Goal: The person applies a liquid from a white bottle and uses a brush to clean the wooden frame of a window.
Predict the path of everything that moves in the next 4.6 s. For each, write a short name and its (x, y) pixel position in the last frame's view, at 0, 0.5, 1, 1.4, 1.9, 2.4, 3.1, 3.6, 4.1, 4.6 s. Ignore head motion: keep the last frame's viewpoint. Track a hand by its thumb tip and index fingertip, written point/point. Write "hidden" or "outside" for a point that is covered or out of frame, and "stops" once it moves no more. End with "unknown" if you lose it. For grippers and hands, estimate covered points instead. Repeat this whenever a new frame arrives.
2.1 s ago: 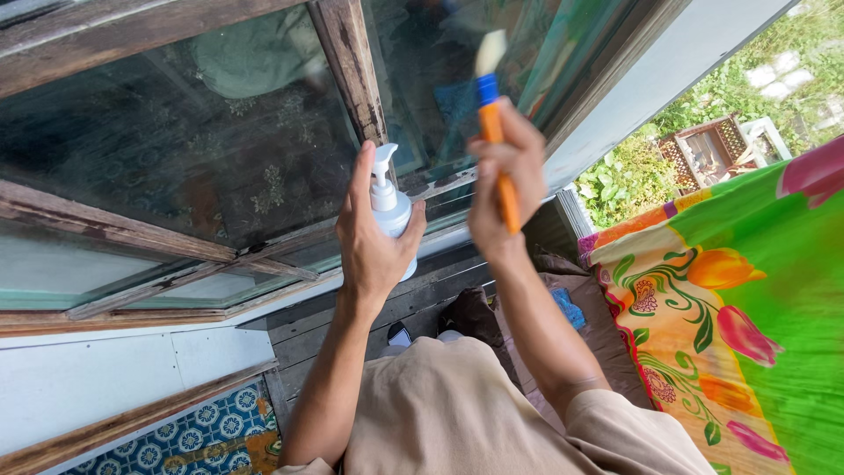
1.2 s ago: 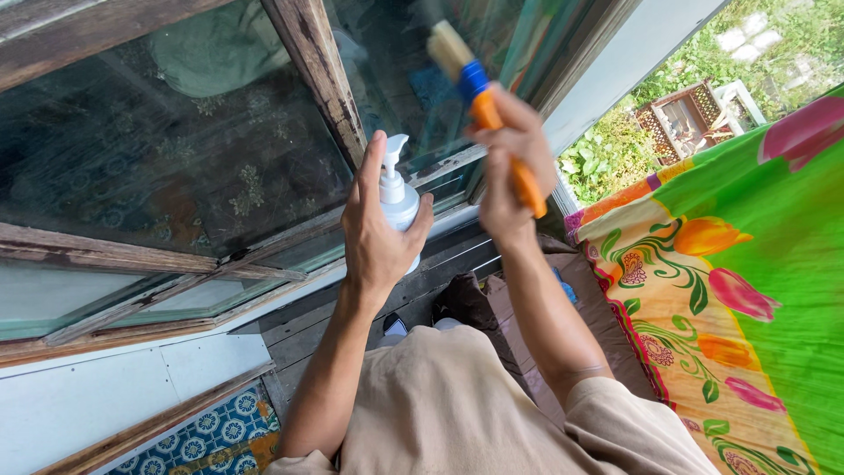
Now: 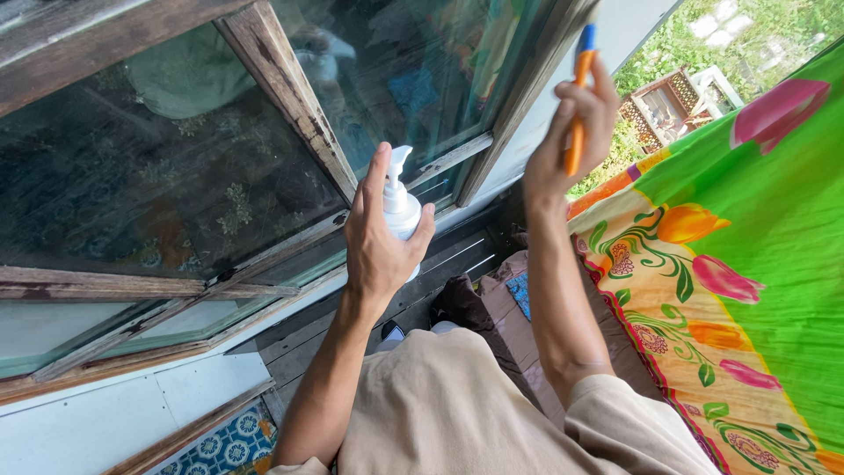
white pump bottle: (402, 212) (412, 214) (416, 215) (420, 217) (442, 218) (464, 202) (476, 145) (465, 132) (444, 153) (410, 215)
paintbrush with orange handle: (580, 87) (566, 110) (508, 116) (560, 133) (502, 148) (516, 146) (506, 159) (517, 129) (485, 144) (447, 183)
left hand: (431, 208)/(381, 147) (440, 209)/(393, 148) (444, 212)/(397, 150) (447, 215)/(400, 152) (466, 214)/(424, 153) (484, 198)/(451, 134) (483, 145)/(481, 77) (470, 133)/(473, 65) (454, 152)/(436, 84) (427, 204)/(380, 155)
right hand: (577, 97)/(565, 92) (562, 124)/(553, 120) (503, 134)/(494, 128) (549, 140)/(542, 134) (501, 158)/(492, 156) (508, 158)/(504, 156) (509, 170)/(499, 167) (519, 140)/(507, 137) (497, 153)/(487, 153) (456, 194)/(449, 191)

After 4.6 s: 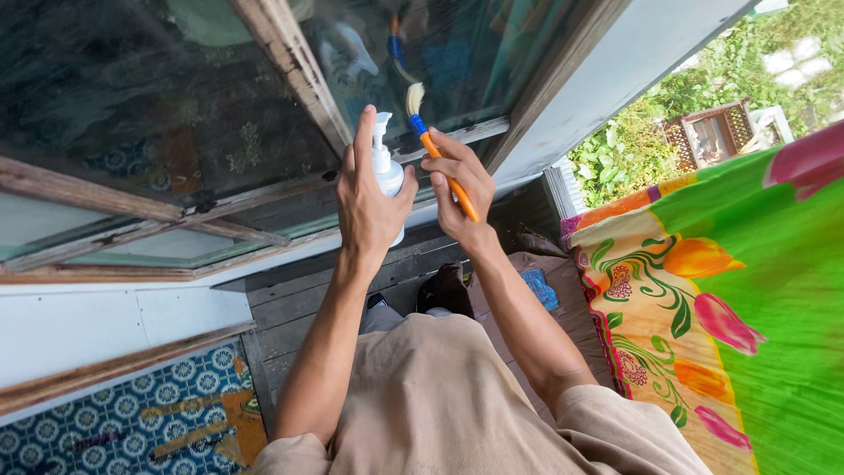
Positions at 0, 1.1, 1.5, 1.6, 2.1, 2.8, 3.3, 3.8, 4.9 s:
white pump bottle: (389, 178) (296, 242) (282, 245) (280, 248) (270, 264) (272, 250) (282, 195) (284, 193) (243, 246)
paintbrush with orange handle: (434, 153) (428, 171) (401, 175) (358, 185) (353, 206) (346, 199) (331, 218) (328, 209) (324, 218)
left hand: (410, 172)/(366, 108) (322, 232)/(261, 180) (309, 236)/(249, 181) (308, 238)/(248, 184) (306, 254)/(238, 193) (309, 240)/(229, 181) (314, 188)/(256, 128) (306, 187)/(265, 125) (273, 232)/(190, 181)
right hand: (440, 166)/(435, 162) (418, 184)/(418, 176) (395, 192)/(393, 177) (363, 211)/(365, 194) (356, 216)/(350, 207) (352, 220)/(346, 210) (342, 229)/(332, 223) (323, 230)/(324, 220) (314, 236)/(318, 227)

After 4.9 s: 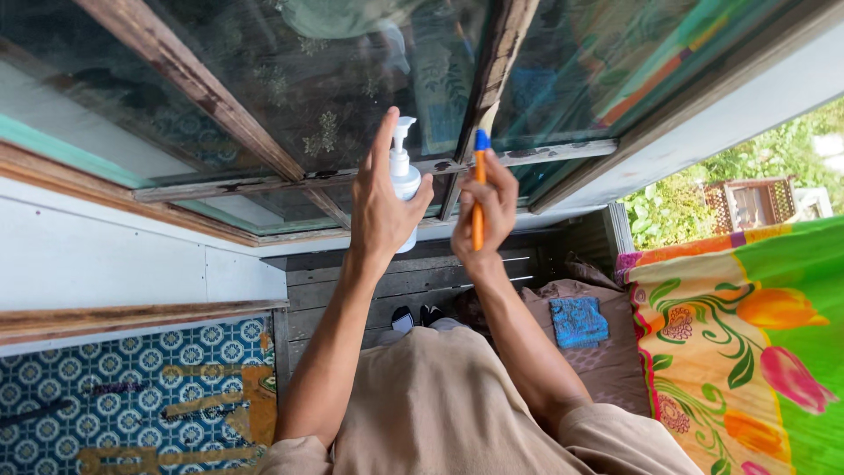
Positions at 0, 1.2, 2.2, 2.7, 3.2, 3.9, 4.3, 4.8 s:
white pump bottle: (406, 182) (374, 193) (332, 165) (278, 194) (267, 202) (240, 224) (245, 227) (257, 233)
paintbrush with orange handle: (480, 173) (418, 172) (437, 161) (381, 187) (359, 193) (403, 184) (322, 192) (330, 198)
left hand: (429, 177)/(389, 108) (394, 189)/(350, 117) (351, 166)/(319, 93) (303, 190)/(250, 121) (294, 199)/(239, 130) (268, 219)/(208, 154) (273, 223)/(213, 161) (283, 229)/(228, 167)
right hand: (469, 187)/(467, 181) (407, 192)/(409, 184) (417, 174)/(416, 171) (363, 204)/(367, 196) (347, 210)/(352, 204) (381, 195)/(384, 186) (311, 215)/(318, 205) (315, 217)/(326, 210)

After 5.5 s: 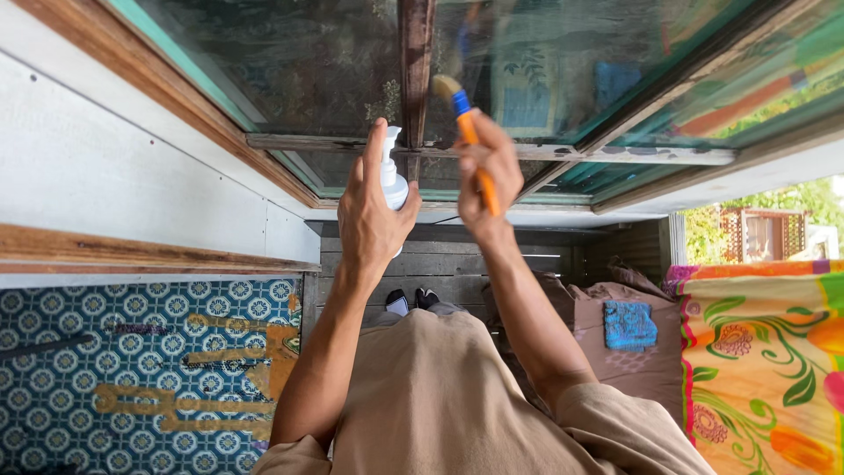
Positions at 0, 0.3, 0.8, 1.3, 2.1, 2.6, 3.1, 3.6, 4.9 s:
white pump bottle: (394, 191) (387, 195) (355, 204) (291, 209) (195, 200) (149, 197) (130, 201) (142, 192) (141, 201)
paintbrush with orange handle: (471, 140) (444, 139) (462, 132) (410, 158) (271, 164) (208, 158) (168, 157) (174, 169) (220, 167)
left hand: (413, 184)/(374, 120) (408, 189)/(362, 129) (373, 196)/(320, 139) (322, 199)/(256, 141) (223, 188)/(162, 125) (185, 189)/(106, 127) (169, 187)/(75, 132) (172, 184)/(91, 124) (173, 194)/(95, 136)
right hand: (464, 154)/(460, 147) (437, 158)/(435, 154) (445, 150)/(448, 150) (394, 179)/(397, 167) (258, 183)/(262, 175) (199, 176)/(209, 169) (163, 175)/(166, 168) (169, 179)/(173, 174) (205, 187)/(213, 179)

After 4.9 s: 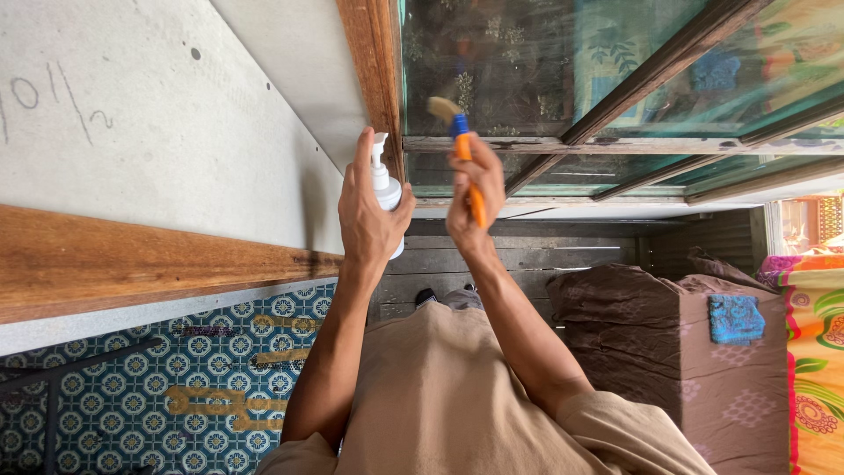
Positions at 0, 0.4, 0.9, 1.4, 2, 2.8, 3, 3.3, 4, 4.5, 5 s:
white pump bottle: (388, 194) (381, 198) (398, 196) (430, 197) (477, 196) (547, 187) (561, 183) (580, 180) (661, 174) (707, 170) (725, 158)
paintbrush with orange handle: (466, 157) (418, 175) (524, 163) (558, 163) (590, 167) (590, 161) (651, 157) (648, 154) (681, 148) (767, 124) (827, 127)
left hand: (408, 186)/(362, 130) (399, 189)/(354, 136) (414, 186)/(373, 132) (448, 188)/(416, 132) (493, 192)/(470, 132) (560, 181)/(548, 121) (575, 178)/(563, 118) (591, 177)/(581, 116) (668, 168)/(666, 111) (710, 168)/(713, 110) (729, 158)/(739, 97)
right hand: (454, 177)/(448, 170) (412, 189)/(410, 183) (506, 171)/(503, 162) (539, 172)/(531, 163) (569, 170)/(563, 164) (583, 173)/(581, 168) (638, 167)/(629, 163) (638, 167)/(628, 162) (687, 161)/(673, 159) (761, 140)/(742, 138) (815, 136)/(798, 131)

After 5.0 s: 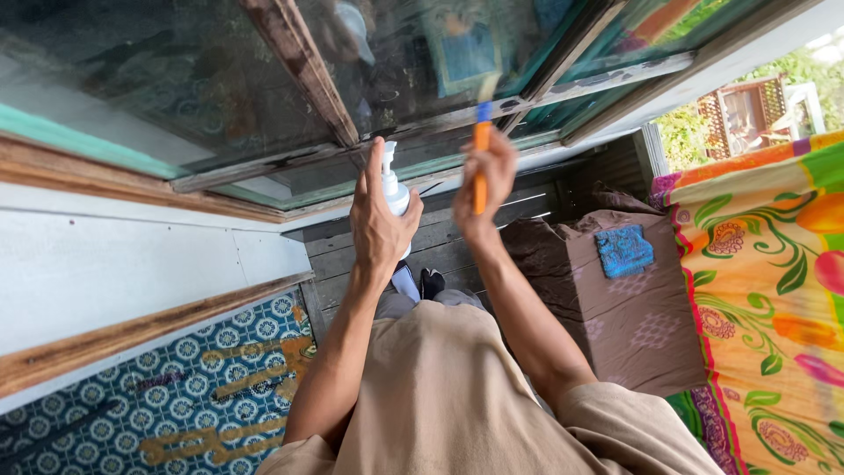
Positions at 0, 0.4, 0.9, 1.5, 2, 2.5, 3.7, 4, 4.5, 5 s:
white pump bottle: (397, 198) (425, 182) (486, 157) (542, 148) (546, 150) (522, 154) (546, 138) (576, 115) (608, 88) (603, 95)
paintbrush with orange handle: (481, 144) (548, 118) (571, 110) (611, 96) (594, 104) (619, 97) (622, 101) (615, 96) (657, 74) (654, 66)
left hand: (414, 191)/(373, 139) (440, 175)/(410, 119) (499, 157)/(484, 91) (553, 148)/(546, 79) (558, 149)/(546, 82) (537, 150)/(511, 88) (557, 139)/(546, 67) (586, 120)/(587, 40) (608, 91)/(634, 14) (608, 94)/(614, 13)
right hand: (466, 159)/(464, 150) (534, 124)/(529, 115) (569, 109)/(565, 109) (598, 91)/(605, 73) (601, 120)/(597, 82) (604, 108)/(636, 64) (611, 110)/(633, 77) (609, 109)/(619, 69) (655, 90)/(657, 49) (653, 83)/(652, 45)

